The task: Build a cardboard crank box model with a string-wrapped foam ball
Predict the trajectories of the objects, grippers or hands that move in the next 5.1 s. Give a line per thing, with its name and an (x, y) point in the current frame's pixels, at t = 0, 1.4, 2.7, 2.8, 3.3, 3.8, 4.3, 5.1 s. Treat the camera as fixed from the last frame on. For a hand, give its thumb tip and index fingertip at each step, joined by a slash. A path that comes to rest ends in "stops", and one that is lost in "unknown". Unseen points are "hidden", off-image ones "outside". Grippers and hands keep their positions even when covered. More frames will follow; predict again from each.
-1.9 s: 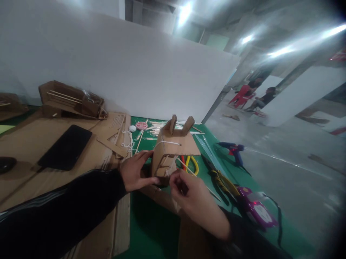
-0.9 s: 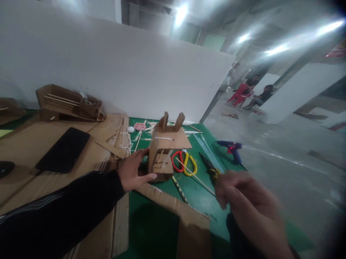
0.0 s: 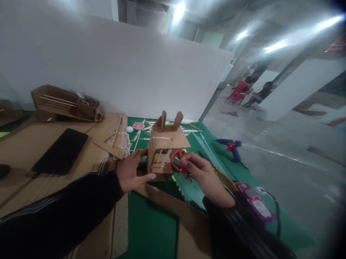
left hand: (153, 174)/(149, 149) (154, 173)/(150, 149) (137, 157)/(137, 168) (145, 165)/(145, 175) (152, 180)/(165, 187) (152, 177)/(160, 184) (158, 191)/(166, 191) (147, 185)/(153, 186)
right hand: (182, 159)/(181, 166) (201, 152)/(201, 162) (198, 170)/(194, 170) (187, 179)/(192, 178) (169, 184)/(168, 184) (169, 183)/(166, 187) (164, 188)/(159, 192) (164, 183)/(162, 198)

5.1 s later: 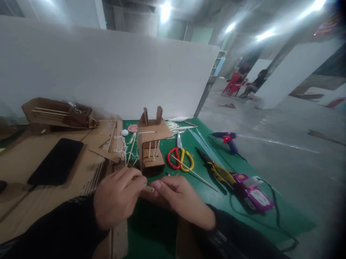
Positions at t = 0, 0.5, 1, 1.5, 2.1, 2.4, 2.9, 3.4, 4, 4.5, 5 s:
long wooden stick: (195, 174) (195, 174) (195, 174) (195, 174) hidden hidden hidden hidden (186, 166) (180, 170) (177, 168)
left hand: (139, 186)/(145, 186) (71, 106)/(66, 109) (82, 102)/(78, 110) (89, 102)/(85, 107) (148, 142)/(153, 135) (147, 141)/(153, 137) stops
right hand: (154, 182)/(155, 197) (159, 169)/(155, 159) (161, 164)/(158, 163) (163, 157)/(160, 157) (159, 154)/(158, 156) (160, 153)/(159, 156) (158, 155)/(158, 157) (168, 152)/(165, 155) (184, 164)/(186, 165) (178, 171)/(176, 174) (171, 168)/(169, 171)

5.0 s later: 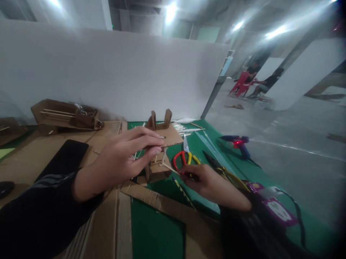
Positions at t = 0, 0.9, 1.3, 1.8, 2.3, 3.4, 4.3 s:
long wooden stick: (187, 178) (183, 168) stops
right hand: (180, 176)/(177, 179) (181, 166)/(178, 170) (180, 168)/(177, 170) (180, 166)/(176, 168) (179, 168)/(175, 170) (180, 168)/(177, 169) (183, 168)/(178, 168)

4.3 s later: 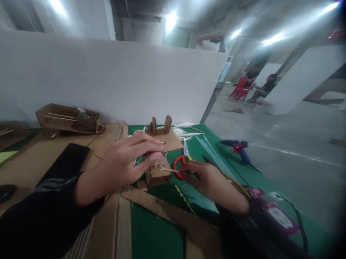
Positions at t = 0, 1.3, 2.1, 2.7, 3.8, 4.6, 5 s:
long wooden stick: (185, 173) (186, 171) (185, 173) (192, 190) (172, 218) (171, 216) (171, 214)
left hand: (158, 155)/(164, 150) (157, 155)/(164, 149) (157, 154)/(164, 149) (152, 165)/(164, 157) (150, 221)/(148, 229) (151, 219)/(147, 221) (152, 220)/(150, 216)
right hand: (182, 172)/(178, 173) (181, 173)/(178, 174) (182, 173)/(179, 175) (187, 184)/(188, 195) (170, 215)/(171, 225) (170, 215)/(171, 223) (170, 212)/(168, 217)

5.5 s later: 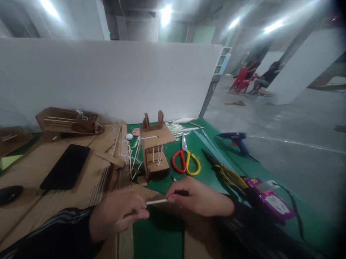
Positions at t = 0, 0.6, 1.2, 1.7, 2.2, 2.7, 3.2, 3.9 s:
long wooden stick: (168, 200) (168, 205) (168, 205) (168, 206) (167, 209) (167, 207) (168, 205) (168, 203)
left hand: (146, 213)/(142, 214) (147, 211)/(146, 212) (148, 212)/(147, 211) (147, 212)/(145, 217) (147, 219)/(144, 223) (146, 214)/(143, 217) (145, 213)/(142, 214) (144, 212)/(141, 212)
right hand: (167, 198)/(166, 203) (166, 203)/(169, 211) (165, 203)/(169, 212) (166, 204)/(169, 213) (165, 212)/(165, 216) (164, 211)/(163, 211) (164, 209)/(162, 208) (164, 207)/(163, 206)

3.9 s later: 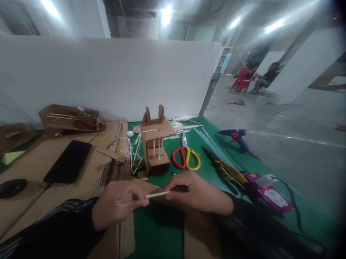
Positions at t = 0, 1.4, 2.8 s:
long wooden stick: (169, 192) (169, 192) (178, 185)
left hand: (146, 201)/(143, 201) (147, 201)/(149, 196) (145, 199)/(140, 198)
right hand: (165, 196)/(164, 196) (165, 197)/(163, 196) (174, 190)/(172, 189)

